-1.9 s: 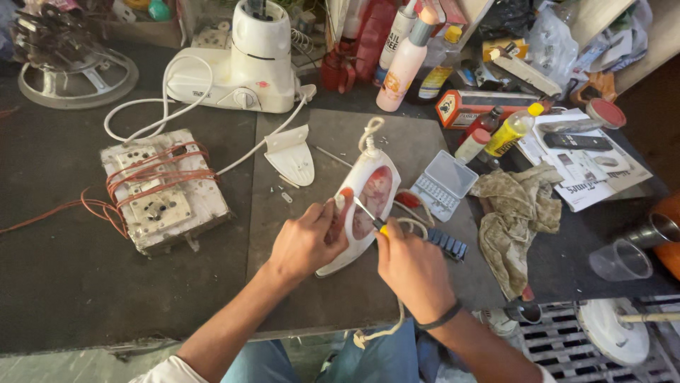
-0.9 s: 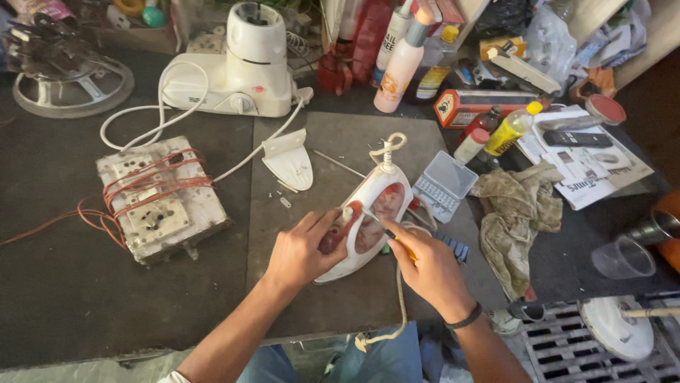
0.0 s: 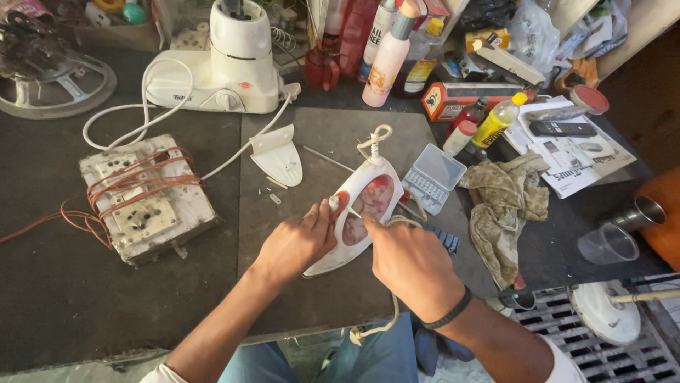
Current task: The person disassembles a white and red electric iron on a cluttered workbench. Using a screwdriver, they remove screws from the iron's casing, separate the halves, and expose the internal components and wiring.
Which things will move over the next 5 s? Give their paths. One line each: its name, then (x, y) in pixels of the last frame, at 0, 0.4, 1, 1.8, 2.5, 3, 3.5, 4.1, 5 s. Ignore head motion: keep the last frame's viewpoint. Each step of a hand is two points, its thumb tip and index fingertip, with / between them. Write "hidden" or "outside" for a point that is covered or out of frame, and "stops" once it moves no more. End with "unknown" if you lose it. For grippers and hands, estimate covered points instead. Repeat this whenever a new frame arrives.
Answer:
yellow and black handled screwdriver: (365, 220) (363, 208) (362, 215) (354, 217) (366, 223) (367, 230) (374, 236) (369, 224) (372, 223)
left hand: (329, 229)/(322, 200) (331, 227)/(324, 198) (328, 227)/(321, 197) (328, 216)/(322, 209) (337, 227)/(331, 200) (347, 232)/(336, 204) (349, 233)/(336, 203) (333, 221)/(334, 215) (340, 221)/(346, 200)
right hand: (378, 238)/(367, 216) (383, 218)/(378, 215) (372, 234)/(362, 210) (365, 224)/(361, 220) (382, 243)/(370, 218) (376, 252)/(372, 221) (371, 250)/(369, 219) (376, 244)/(374, 219) (374, 238)/(376, 215)

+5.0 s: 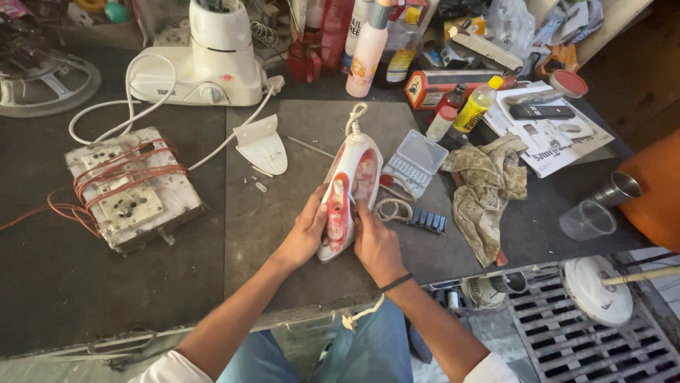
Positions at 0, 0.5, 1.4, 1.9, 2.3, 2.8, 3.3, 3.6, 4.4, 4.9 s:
white and red electric iron: (348, 196) (349, 193) (351, 190) (346, 189) (347, 187) (333, 190) (328, 191) (329, 192) stops
yellow and black handled screwdriver: (356, 207) (357, 210) (355, 218) (362, 213) (361, 209) (355, 203) (368, 202) (368, 204) (370, 220) (366, 213)
left hand: (323, 205)/(330, 186) (325, 200)/(328, 183) (328, 203)/(332, 182) (327, 205)/(329, 181) (331, 201)/(332, 177) (323, 188)/(330, 168) (336, 204)/(335, 187) (325, 190)/(339, 175) (347, 249)/(350, 190) (352, 235)/(347, 186)
right hand: (358, 222)/(359, 199) (357, 220)/(358, 198) (330, 223)/(337, 226) (339, 227)/(343, 229) (335, 220)/(338, 218) (329, 215)/(336, 218) (351, 225)/(343, 217) (349, 225)/(353, 224) (347, 226)/(361, 200) (354, 219)/(360, 204)

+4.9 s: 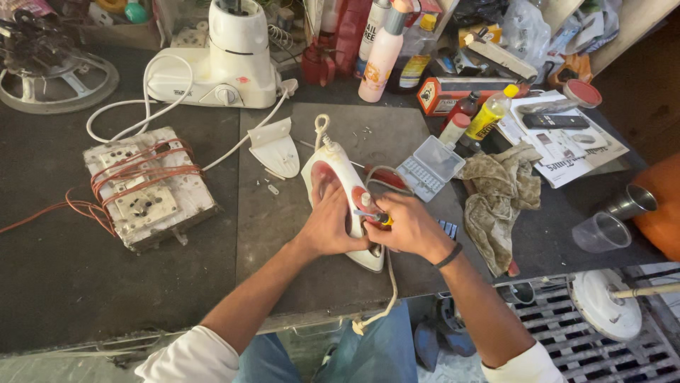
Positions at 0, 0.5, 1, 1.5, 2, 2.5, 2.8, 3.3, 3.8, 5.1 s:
yellow and black handled screwdriver: (380, 218) (384, 223) (385, 224) (375, 219) (373, 220) (375, 216) (380, 206) (387, 205) (382, 174) (376, 174)
left hand: (365, 240)/(361, 190) (367, 243)/(365, 192) (371, 246)/(366, 196) (367, 244)/(363, 190) (375, 243)/(367, 188) (374, 244)/(369, 191) (376, 239)/(366, 188) (375, 238)/(368, 184) (376, 218)/(364, 176) (362, 209)/(348, 147)
right hand: (368, 224)/(374, 210) (371, 231)/(373, 213) (378, 233)/(383, 221) (365, 219)/(375, 196) (370, 224)/(379, 208) (371, 222)/(372, 203) (372, 215)/(364, 189) (378, 215)/(385, 204) (370, 189)/(377, 192) (365, 195)/(374, 181)

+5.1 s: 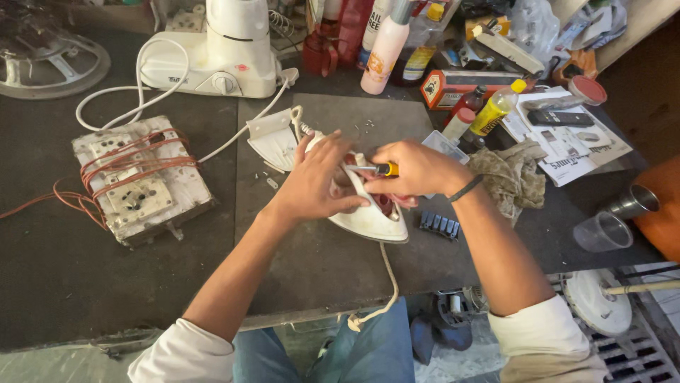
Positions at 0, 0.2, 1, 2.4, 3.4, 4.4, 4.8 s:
white and red electric iron: (351, 187) (352, 193) (352, 193) (348, 192) (337, 183) stops
yellow and black handled screwdriver: (382, 169) (391, 183) (405, 206) (395, 186) (388, 164) (382, 188) (368, 211)
left hand: (368, 206)/(355, 141) (366, 218)/(358, 156) (380, 227)/(337, 172) (375, 228)/(370, 177) (374, 204)/(360, 162) (368, 215)/(359, 167) (375, 230)/(356, 169)
right hand: (371, 191)/(380, 177) (375, 206)/(376, 181) (388, 219)/(383, 182) (383, 211)/(384, 205) (379, 180)/(369, 163) (370, 198)/(364, 170) (355, 219)/(372, 188)

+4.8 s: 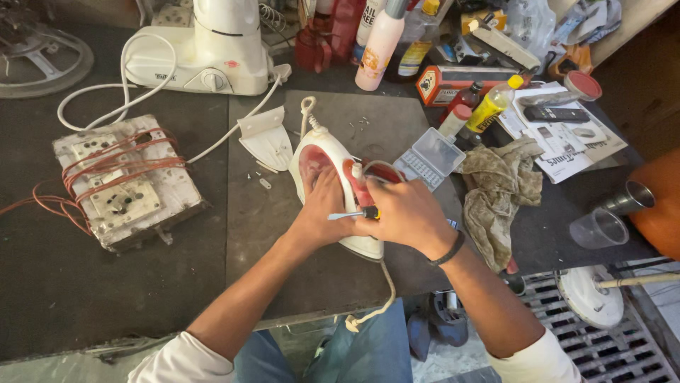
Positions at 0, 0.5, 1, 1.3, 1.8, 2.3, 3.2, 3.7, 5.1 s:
yellow and black handled screwdriver: (368, 213) (393, 196) (372, 207) (398, 199) (397, 200) (398, 197) (386, 200) (394, 200) (383, 161)
left hand: (373, 231)/(354, 168) (373, 223)/(356, 170) (378, 226)/(356, 164) (375, 224)/(357, 169) (375, 227)/(358, 169) (374, 231)/(361, 171) (373, 234)/(353, 168) (372, 230)/(356, 168) (372, 196)/(343, 176)
right hand: (354, 222)/(371, 190) (378, 207)/(373, 178) (360, 210)/(370, 184) (381, 210)/(375, 176) (378, 210)/(378, 178) (375, 216)/(383, 194) (364, 220)/(382, 217) (372, 170)/(366, 192) (369, 137)/(368, 156)

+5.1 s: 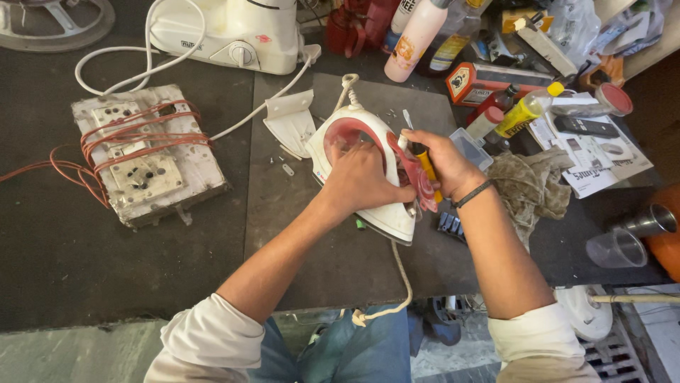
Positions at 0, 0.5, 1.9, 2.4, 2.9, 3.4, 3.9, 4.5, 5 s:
yellow and black handled screwdriver: (422, 157) (424, 163) (436, 213) (433, 207) (427, 213) (431, 211) (437, 210) (436, 211) (429, 220)
left hand: (409, 195)/(378, 169) (407, 201)/(378, 167) (422, 204)/(395, 163) (420, 209)/(392, 161) (422, 213)/(392, 155) (415, 230)/(391, 156) (413, 235)/(386, 164) (413, 236)/(389, 165) (414, 232)/(392, 164)
right hand: (410, 131)/(406, 150) (411, 137)/(408, 162) (429, 217)/(442, 210) (423, 210)/(438, 206) (419, 215)/(435, 208) (421, 211)/(436, 203) (427, 210)/(434, 203) (425, 210)/(430, 201) (417, 219)/(429, 219)

